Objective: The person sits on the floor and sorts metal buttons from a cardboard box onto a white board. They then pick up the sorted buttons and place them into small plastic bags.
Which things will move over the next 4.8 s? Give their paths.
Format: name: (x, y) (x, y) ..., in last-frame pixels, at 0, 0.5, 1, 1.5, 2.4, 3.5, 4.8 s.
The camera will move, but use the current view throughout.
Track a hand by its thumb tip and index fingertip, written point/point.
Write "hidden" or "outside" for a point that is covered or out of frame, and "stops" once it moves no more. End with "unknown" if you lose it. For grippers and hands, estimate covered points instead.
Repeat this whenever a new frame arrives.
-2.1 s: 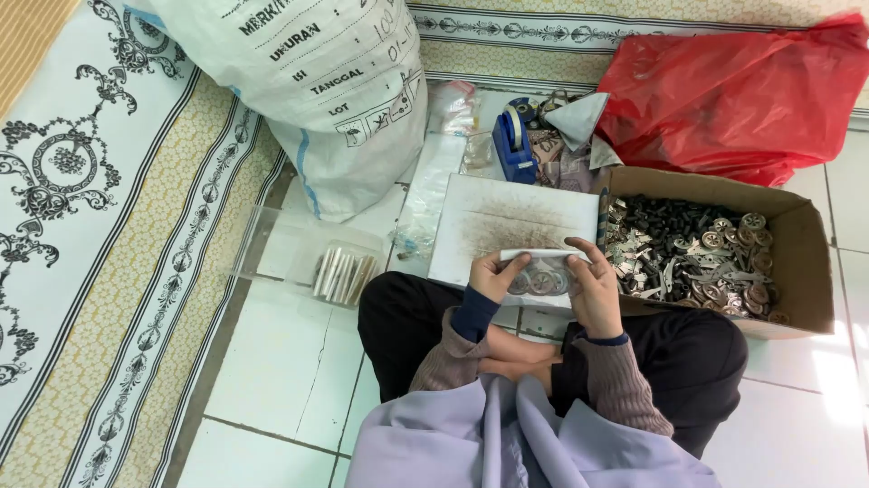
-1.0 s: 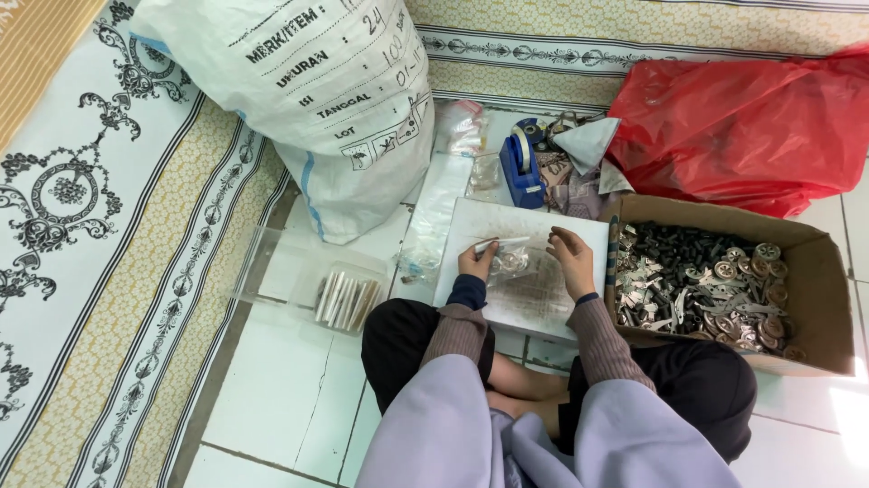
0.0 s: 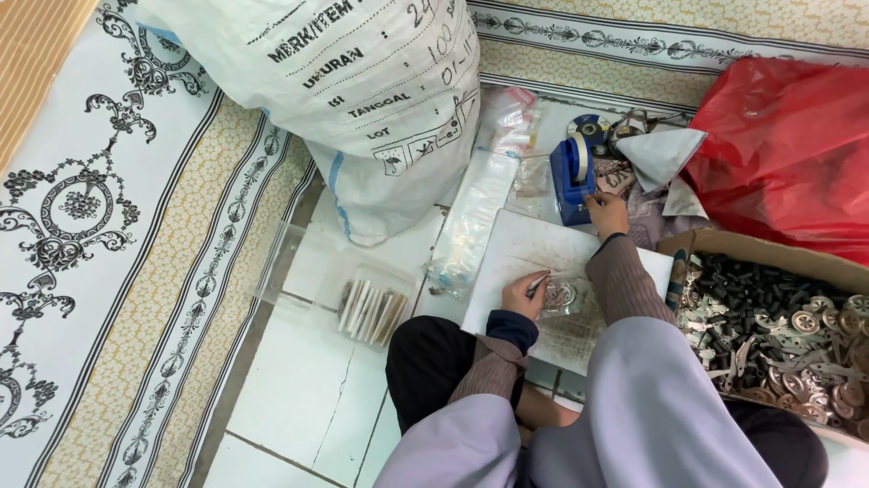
small clear plastic packet of metal buttons: (558, 294) (558, 293) (556, 295) (559, 295) (571, 348) (597, 392) (601, 442)
left hand: (550, 276)/(549, 270) (550, 275)/(549, 269) (548, 278)/(547, 272) (548, 280)/(547, 273) (556, 333)/(548, 348) (575, 382)/(569, 392) (592, 431)/(592, 426)
right hand: (587, 194)/(588, 195) (596, 206)/(598, 212) (587, 220)/(590, 225) (619, 212)/(619, 209) (597, 375)/(595, 367) (594, 396)/(644, 374) (618, 444)/(629, 418)

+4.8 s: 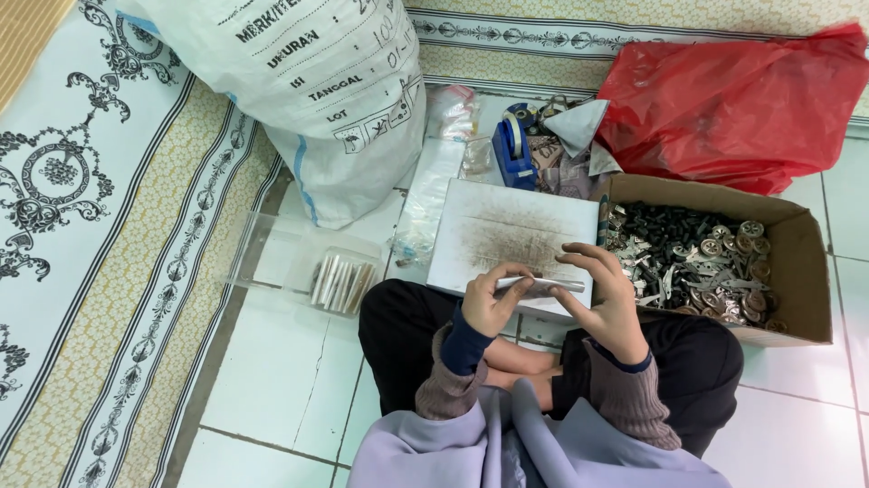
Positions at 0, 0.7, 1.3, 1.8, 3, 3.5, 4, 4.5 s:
small clear plastic packet of metal buttons: (539, 286) (521, 285) (423, 299) (309, 268) (315, 269) hidden hidden hidden
left hand: (531, 278)/(531, 278) (511, 273)/(510, 269) (416, 302)/(418, 298) (304, 286)/(300, 283) (313, 277)/(313, 285) (318, 278)/(319, 278) (333, 279)/(317, 271) (334, 279)/(328, 273)
right hand: (552, 285)/(556, 260) (539, 276)/(530, 268) (433, 289)/(426, 284) (319, 253)/(314, 248) (325, 265)/(328, 245) (333, 264)/(325, 245) (331, 274)/(323, 248) (331, 272)/(322, 246)

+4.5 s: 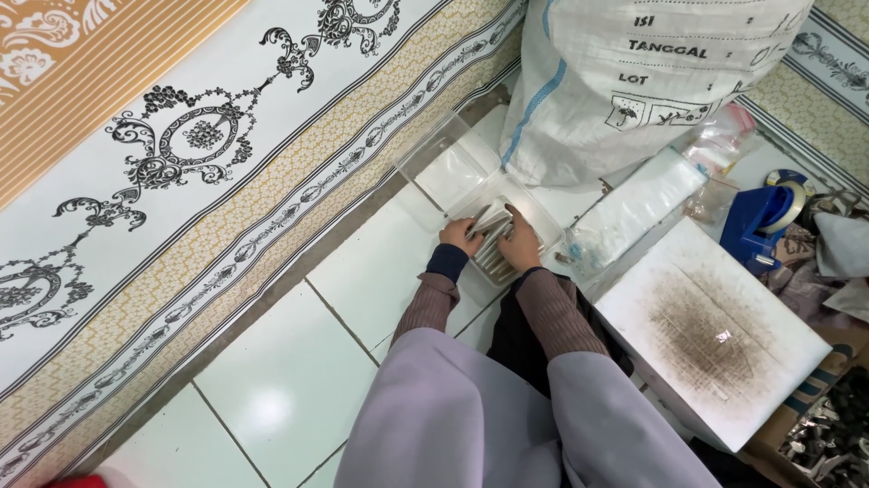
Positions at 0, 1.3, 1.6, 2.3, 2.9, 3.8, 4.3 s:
left hand: (483, 234)/(478, 224) (494, 256)/(486, 239) (548, 268)/(543, 255) (750, 354)/(765, 324) (745, 306)/(799, 344) (787, 296)/(788, 276) (790, 299)/(794, 278)
right hand: (502, 238)/(507, 205) (524, 231)/(520, 217) (559, 254)/(552, 243) (780, 373)/(799, 356) outside/(846, 375) (836, 265)/(849, 261) outside

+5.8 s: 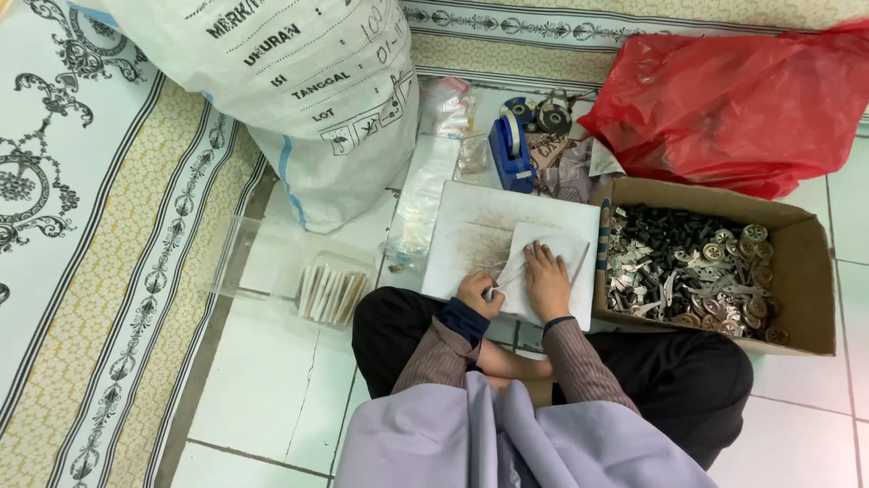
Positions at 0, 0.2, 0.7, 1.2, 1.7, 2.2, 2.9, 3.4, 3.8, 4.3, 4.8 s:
white cloth: (540, 264) (531, 267) (534, 275) (524, 270) (519, 270) (518, 281) (519, 284) (514, 279) (515, 285) (527, 284) (552, 303)
left hand: (497, 290)/(491, 296) (499, 283)/(492, 282) (521, 257)/(527, 251) (509, 241)/(501, 242) (506, 238)/(505, 233) (504, 235)/(502, 252) (509, 241)/(494, 263) (492, 237)/(492, 250) (500, 237)/(493, 240) (503, 239)/(493, 256) (516, 244)/(511, 266)
right hand: (529, 264)/(526, 248) (529, 260)/(532, 260) (531, 260)/(531, 258) (541, 250)/(550, 244) (524, 258)/(521, 255) (533, 254)/(533, 264) (526, 257)/(538, 267) (521, 259)/(524, 259) (518, 264)/(521, 265) (534, 251)/(542, 261) (580, 262)/(576, 284)

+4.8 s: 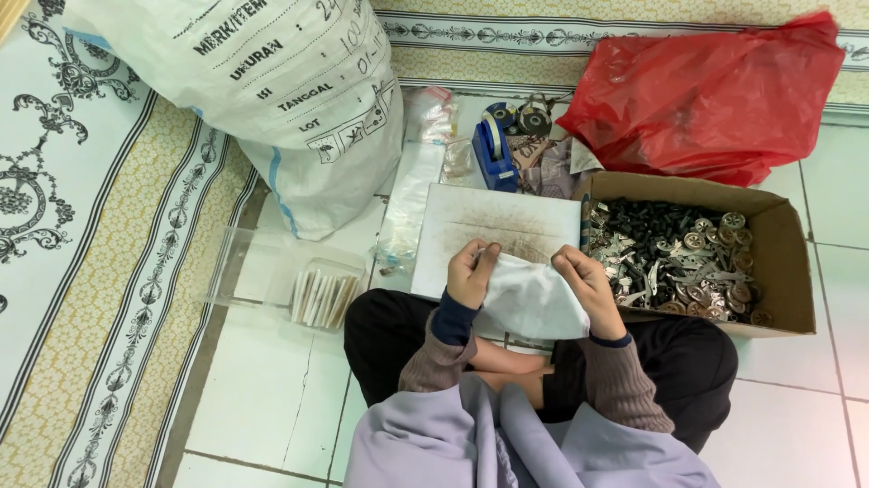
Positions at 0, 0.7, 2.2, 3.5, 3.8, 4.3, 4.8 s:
left hand: (496, 244)/(493, 266) (541, 286)/(543, 276) (521, 297)/(524, 300) (497, 278)/(501, 279) (495, 282)/(498, 277) (520, 297)/(511, 292) (510, 289)/(497, 290)
right hand: (558, 258)/(555, 279) (553, 285)/(550, 294) (552, 298)/(539, 301) (530, 306)/(554, 309) (576, 312)/(571, 283) (545, 313)/(562, 269) (523, 299)/(545, 283)

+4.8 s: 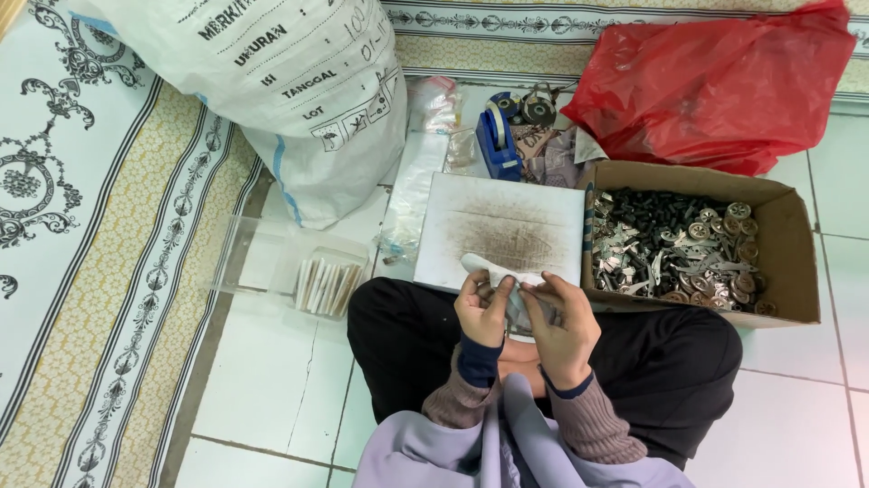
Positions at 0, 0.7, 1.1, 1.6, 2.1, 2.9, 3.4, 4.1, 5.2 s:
white cloth: (519, 289) (519, 282) (518, 280) (517, 309) (534, 305) (514, 307) (525, 338) (603, 102) (576, 143)
left hand: (511, 279)/(498, 280) (518, 278)/(504, 286) (502, 275)/(491, 282) (513, 275)/(500, 279) (530, 288)/(521, 280) (513, 274)/(502, 295) (489, 267)/(475, 293) (476, 274)/(465, 269) (659, 258)/(656, 239)
right hand: (524, 289)/(546, 272) (538, 291)/(550, 278) (557, 287)/(587, 265) (535, 300)/(535, 296) (563, 278)/(557, 279) (529, 294)/(525, 285) (520, 296)/(534, 323) (570, 133)/(601, 110) (689, 260)/(711, 260)

